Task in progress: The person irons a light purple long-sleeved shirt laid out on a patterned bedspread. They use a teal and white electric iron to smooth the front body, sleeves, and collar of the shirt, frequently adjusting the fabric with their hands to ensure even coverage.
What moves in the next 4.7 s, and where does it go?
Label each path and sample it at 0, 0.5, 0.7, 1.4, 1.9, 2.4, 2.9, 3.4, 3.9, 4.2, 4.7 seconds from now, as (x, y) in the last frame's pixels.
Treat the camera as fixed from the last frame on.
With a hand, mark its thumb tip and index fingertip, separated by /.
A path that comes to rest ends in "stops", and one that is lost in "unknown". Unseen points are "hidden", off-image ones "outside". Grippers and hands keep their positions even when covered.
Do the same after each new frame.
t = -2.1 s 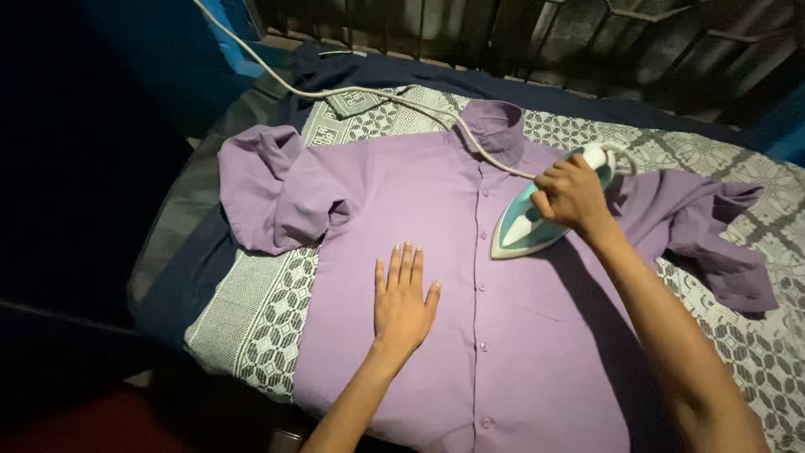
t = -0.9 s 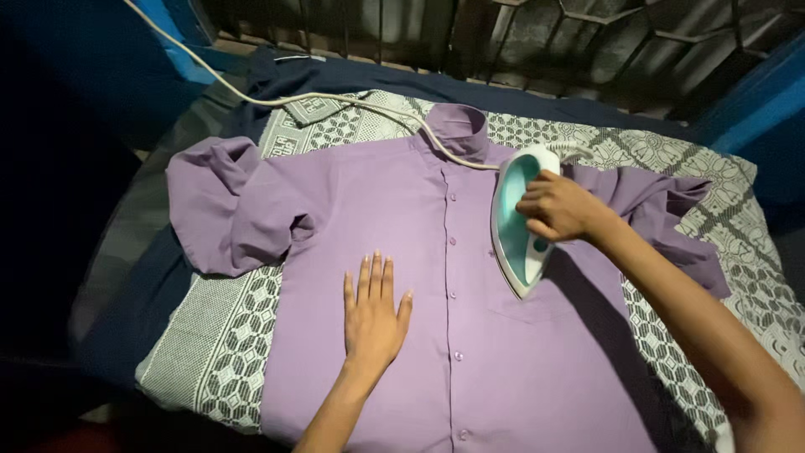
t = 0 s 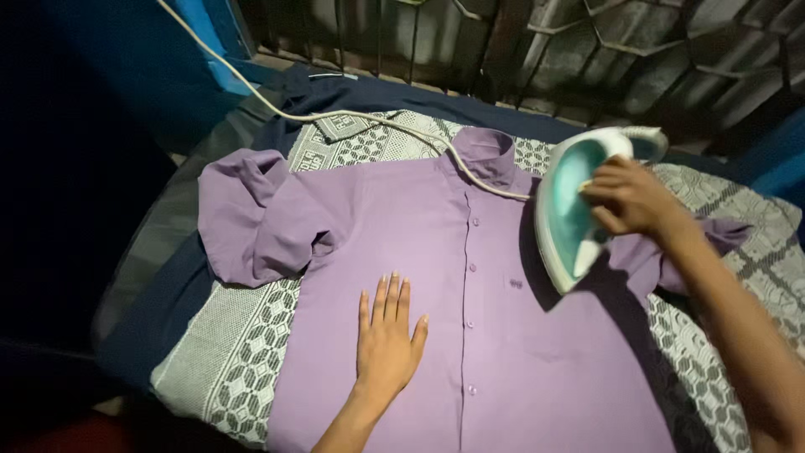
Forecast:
teal and white electric iron: (579, 208) (630, 276) (626, 330) (640, 202) (578, 252) (577, 210) (567, 193) (554, 197) (541, 193) (542, 187) (558, 187)
left hand: (426, 318)/(404, 281) (426, 311)/(404, 271) (426, 311)/(406, 272) (429, 312)/(405, 272) (430, 311)/(406, 270) (432, 310)/(407, 271) (432, 312)/(408, 273) (488, 291)/(478, 251) (484, 287)/(477, 249) stops
right hand: (594, 209)/(584, 197) (683, 263)/(648, 254) (693, 375)/(668, 350) (657, 219)/(654, 207) (591, 253)/(584, 238) (583, 218)/(573, 207) (570, 195)/(570, 187) (543, 187)/(543, 184) (530, 177)/(534, 173) (526, 175)/(533, 174) (555, 197)/(551, 187)

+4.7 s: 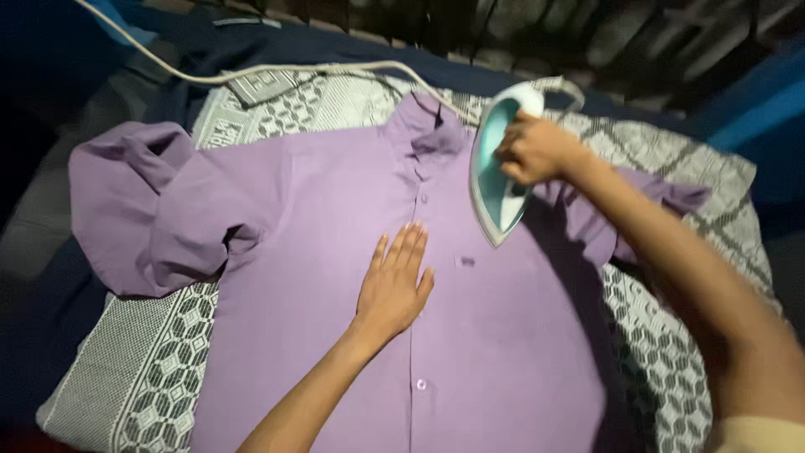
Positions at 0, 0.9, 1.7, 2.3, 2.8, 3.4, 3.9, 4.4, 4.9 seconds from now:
teal and white electric iron: (506, 161) (518, 157) (522, 240) (542, 283) (571, 326) (582, 314) (570, 335) (524, 390) (487, 390)
left hand: (430, 271)/(421, 231) (430, 273)/(422, 234) (428, 270)/(418, 230) (426, 270)/(416, 232) (423, 269)/(405, 229) (422, 268)/(404, 229) (419, 268)/(400, 229) (412, 269)/(402, 233) (369, 284)/(363, 247)
right hand: (502, 172)/(498, 161) (513, 167)/(514, 156) (518, 255)/(519, 240) (542, 303)/(546, 289) (572, 353)/(568, 328) (586, 338)/(579, 315) (575, 360)/(572, 338) (534, 420)/(535, 396) (490, 417)/(485, 389)

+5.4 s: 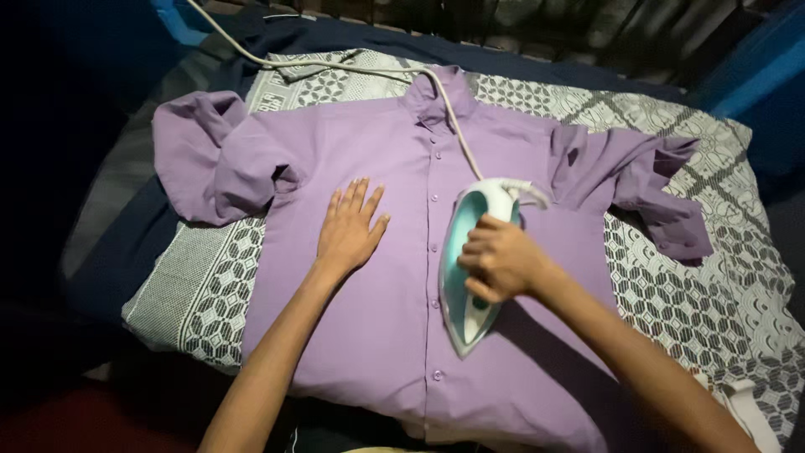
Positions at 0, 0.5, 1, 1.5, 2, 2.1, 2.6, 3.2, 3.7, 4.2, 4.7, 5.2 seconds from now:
teal and white electric iron: (477, 264) (520, 248) (562, 250) (578, 287) (527, 213) (497, 202) (376, 206) (398, 293) (398, 273) (341, 262) (363, 271) (537, 99)
light purple long-sleeved shirt: (430, 249) (430, 249) (430, 249) (430, 249) (430, 249) (430, 249) (430, 249) (443, 242) (450, 249) (448, 249) (437, 239) (437, 239)
left hand: (387, 218)/(379, 184) (383, 214)/(375, 183) (382, 218)/(371, 185) (383, 241)/(364, 204) (438, 365)/(425, 315) (439, 388)/(427, 334) (353, 405)/(360, 375) (284, 339)/(246, 319) (285, 377)/(286, 343) (262, 372)/(276, 383) (221, 366)/(242, 367) (365, 281)/(338, 247)
right hand: (470, 284)/(478, 269) (517, 269)/(517, 249) (562, 267)/(557, 245) (586, 309)/(570, 282) (543, 199)/(547, 201) (509, 192)/(518, 189) (374, 222)/(371, 204) (414, 330)/(404, 299) (407, 303)/(404, 280) (323, 293)/(328, 268) (332, 289)/(352, 269) (568, 33)/(554, 44)

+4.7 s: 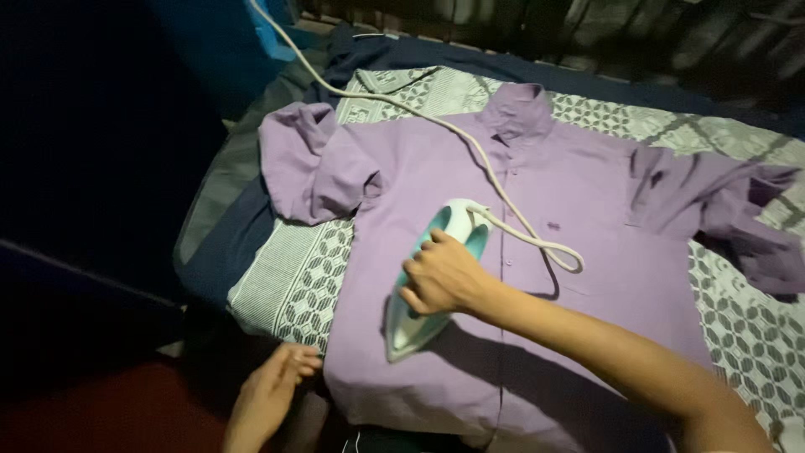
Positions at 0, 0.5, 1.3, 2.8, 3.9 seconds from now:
teal and white electric iron: (434, 277) (618, 125) (659, 62) (654, 67) (654, 67)
light purple long-sleeved shirt: (503, 267) (503, 267) (503, 267) (487, 258) (502, 242)
left hand: (298, 351)/(313, 355) (435, 287)/(411, 252) (435, 292)/(411, 247) (373, 205)/(377, 215) (383, 88)/(390, 95)
right hand: (406, 291)/(425, 274) (657, 64)/(639, 74) (725, 46)/(703, 61) (639, 267)/(651, 271) (678, 136)/(675, 137)

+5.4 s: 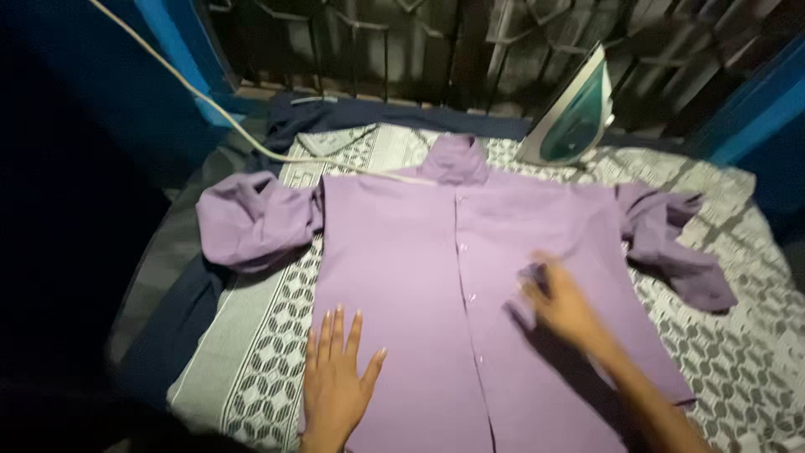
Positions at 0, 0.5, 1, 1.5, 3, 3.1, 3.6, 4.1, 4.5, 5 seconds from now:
teal and white electric iron: (571, 116) (581, 112) (569, 105) (456, 119) (408, 281) (408, 285) (425, 348) (423, 314) (421, 262) (411, 285)
left hand: (382, 352)/(354, 312) (385, 349)/(358, 308) (387, 347)/(358, 308) (328, 346)/(323, 317) (335, 349)/(335, 320) (338, 350)/(336, 320) (345, 344)/(339, 318) (357, 345)/(343, 313) (350, 347)/(342, 313) (327, 350)/(331, 316)
right hand: (522, 287)/(538, 256) (600, 132)/(618, 108) (595, 118)/(601, 105) (501, 124)/(472, 113) (407, 289)/(411, 280) (406, 294)/(412, 285) (427, 368)/(433, 357) (429, 326)/(437, 318) (418, 265)/(423, 258) (410, 291)/(417, 284)

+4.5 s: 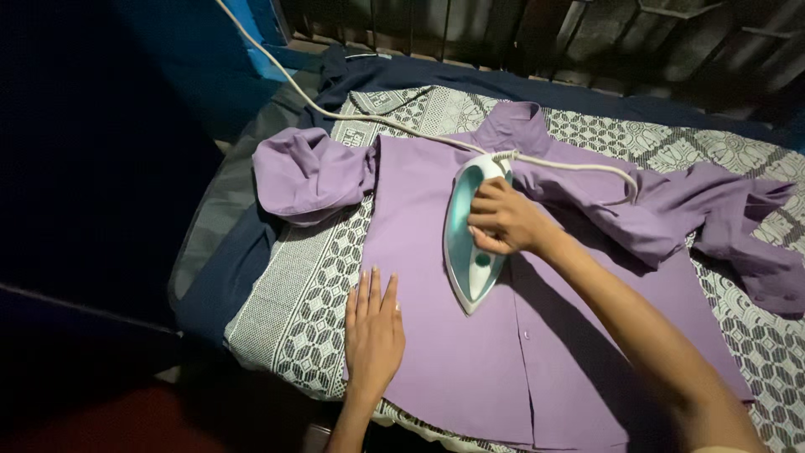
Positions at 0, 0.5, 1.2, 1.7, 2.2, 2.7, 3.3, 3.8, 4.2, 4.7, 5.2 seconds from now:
teal and white electric iron: (477, 232) (466, 253) (434, 269) (412, 236) (392, 278) (417, 282) (485, 289) (464, 231) (424, 224) (447, 256) (495, 344)
left hand: (396, 306)/(390, 273) (373, 306)/(379, 274) (343, 291)/(359, 264) (330, 292)/(347, 266) (284, 299)/(314, 269) (292, 297)/(321, 269) (409, 297)/(395, 266) (391, 307)/(371, 276) (376, 314)/(357, 282) (362, 316)/(362, 286) (403, 286)/(389, 255)
right hand: (473, 234)/(478, 227) (464, 259)/(471, 253) (437, 277)/(444, 267) (405, 244)/(410, 235) (389, 288)/(396, 276) (408, 293)/(419, 277) (491, 299)/(501, 288) (464, 236)/(472, 228) (423, 231)/(430, 223) (442, 270)/(450, 258) (496, 363)/(508, 352)

